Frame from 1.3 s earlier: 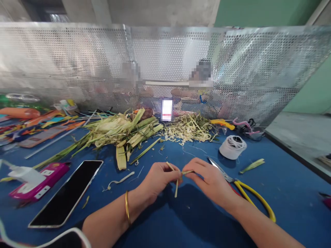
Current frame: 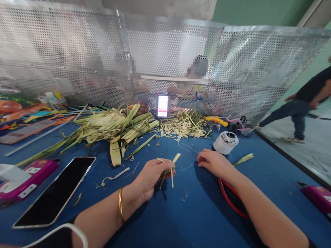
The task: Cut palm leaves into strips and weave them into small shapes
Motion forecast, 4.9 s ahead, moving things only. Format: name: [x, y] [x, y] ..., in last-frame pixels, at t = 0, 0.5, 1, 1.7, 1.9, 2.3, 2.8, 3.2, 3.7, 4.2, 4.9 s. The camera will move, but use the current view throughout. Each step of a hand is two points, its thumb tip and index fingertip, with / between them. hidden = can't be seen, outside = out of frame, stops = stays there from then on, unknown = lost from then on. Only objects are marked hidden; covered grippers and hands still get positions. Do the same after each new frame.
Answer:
small woven palm leaf figure: [170, 167] [171, 165] [173, 168] [179, 183] [181, 182] [174, 162] [185, 189] [176, 164] [179, 177] [173, 162] [177, 166]
short piece of thin white thread: [188, 167] [184, 156] [181, 162] [180, 176] [182, 174] [177, 166] [183, 179] [181, 175] [178, 171] [176, 166] [181, 172]
left hand: [176, 164]/[173, 166] [177, 161]/[176, 163] [180, 166]/[176, 167] [185, 184]/[184, 188] [188, 184]/[184, 186] [177, 163]/[176, 165] [187, 192]/[185, 192] [177, 167]/[175, 166] [180, 182]/[177, 180] [176, 165]/[171, 164] [179, 168]/[174, 167]
right hand: [200, 163]/[199, 165] [190, 156]/[192, 161] [181, 166]/[184, 168] [183, 170]/[183, 177] [181, 168]/[184, 171] [176, 165]/[179, 172] [183, 169]/[184, 175] [178, 168]/[178, 174] [185, 169]/[182, 176] [177, 171]/[180, 176] [179, 170]/[181, 175]

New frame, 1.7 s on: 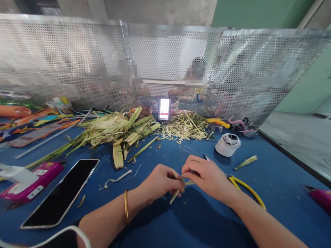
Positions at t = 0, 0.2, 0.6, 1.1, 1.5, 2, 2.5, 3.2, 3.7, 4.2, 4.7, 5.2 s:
small woven palm leaf figure: [180, 185] [183, 185] [175, 165] [186, 191] [177, 166] [181, 180] [175, 164] [179, 169] [187, 186] [174, 164] [182, 183] [183, 190]
short piece of thin white thread: [182, 178] [184, 177] [178, 168] [184, 181] [182, 177] [180, 173] [178, 169] [183, 175] [186, 179] [177, 170] hidden hidden
left hand: [187, 186]/[185, 190] [189, 186]/[186, 188] [179, 165]/[178, 167] [188, 194]/[187, 194] [179, 169]/[177, 168] [182, 184]/[179, 182] [178, 167]/[173, 166] [181, 171]/[175, 169] [188, 192]/[183, 187] [175, 167]/[172, 168] [173, 180]/[175, 184] [181, 189]/[177, 191]
right hand: [185, 172]/[185, 179] [183, 170]/[186, 173] [178, 168]/[181, 174] [184, 172]/[186, 178] [180, 171]/[180, 177] [187, 171]/[184, 178] [179, 173]/[182, 179] [181, 173]/[182, 178] [185, 171]/[186, 178] [182, 173]/[182, 179] [183, 170]/[183, 177] [181, 176]/[179, 181]

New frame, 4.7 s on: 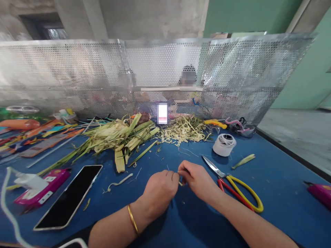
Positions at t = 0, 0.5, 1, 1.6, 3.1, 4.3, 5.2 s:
small woven palm leaf figure: [180, 183] [182, 190] [173, 190] [173, 188] [176, 190] [175, 187] [173, 188]
left hand: [171, 181]/[174, 184] [179, 189]/[176, 192] [170, 181]/[175, 182] [172, 176]/[172, 179] [180, 180]/[177, 183] [178, 180]/[175, 176] [172, 176]/[173, 177]
right hand: [180, 171]/[181, 177] [179, 177]/[177, 181] [181, 178]/[179, 185] [181, 178]/[180, 184] [182, 168]/[176, 159] [180, 177]/[176, 171] [178, 183]/[173, 173]

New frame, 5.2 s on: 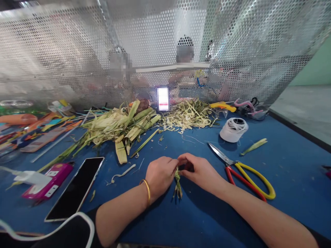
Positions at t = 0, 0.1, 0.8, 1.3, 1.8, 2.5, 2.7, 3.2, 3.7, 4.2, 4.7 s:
small woven palm leaf figure: [177, 177] [177, 177] [179, 175] [174, 171] [175, 174] [173, 178] [173, 178] [175, 178] [175, 175] stops
left hand: [176, 165]/[177, 167] [176, 165]/[175, 167] [177, 166]/[179, 169] [169, 164]/[170, 168] [173, 156]/[175, 161] [177, 162]/[175, 167] [177, 162]/[175, 164] [178, 168]/[178, 170] [179, 162]/[177, 164] [178, 163]/[177, 162] [179, 168]/[178, 168]
right hand: [182, 173]/[177, 163] [181, 172]/[177, 163] [185, 165]/[185, 168] [185, 164]/[189, 170] [180, 163]/[183, 169] [180, 164]/[184, 171] [180, 163]/[184, 169] [176, 159]/[177, 163] [177, 167]/[181, 169] [179, 168]/[183, 172] [182, 165]/[174, 158]

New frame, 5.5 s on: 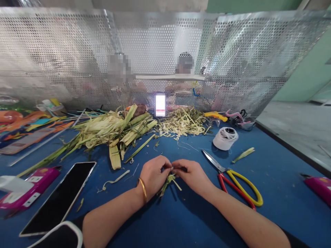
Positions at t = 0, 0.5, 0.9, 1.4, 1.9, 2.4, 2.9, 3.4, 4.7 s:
small woven palm leaf figure: [170, 178] [171, 175] [166, 172] [165, 179] [166, 176] [173, 166] [172, 165] [173, 168] [171, 171]
left hand: [169, 168]/[171, 171] [172, 167]/[170, 169] [164, 164]/[161, 167] [169, 160]/[164, 163] [171, 164]/[167, 166] [165, 151]/[168, 155] [175, 165]/[175, 164] [178, 168]/[176, 168] [175, 169]/[173, 172]
right hand: [175, 170]/[169, 169] [178, 167]/[179, 172] [179, 171]/[182, 177] [171, 172]/[175, 177] [173, 171]/[177, 177] [179, 158]/[179, 162] [182, 158]/[182, 161] [180, 160]/[182, 162] [172, 174]/[169, 170]

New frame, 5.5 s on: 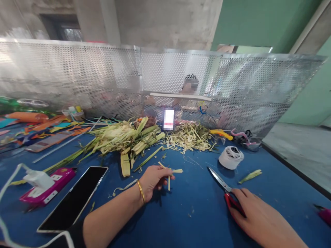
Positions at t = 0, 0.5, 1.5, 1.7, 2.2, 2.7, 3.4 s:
small woven palm leaf figure: [170, 172] [174, 157] [178, 148] [180, 150] [181, 152] [181, 151] [184, 150]
scissors with red and yellow handles: [232, 196] [228, 185] [202, 165] [203, 165] [202, 165] [201, 166] [211, 157]
left hand: [174, 171]/[171, 175] [177, 151]/[175, 152] [181, 144]/[179, 146] [183, 147]/[181, 149] [184, 148]/[183, 150] [184, 148]/[182, 150] [185, 146]/[184, 147]
right hand: [232, 203]/[228, 197] [235, 199]/[225, 178] [197, 167]/[194, 166] [196, 166]/[193, 167] [194, 167]/[194, 171] [193, 166]/[195, 174] [209, 157]/[202, 156]

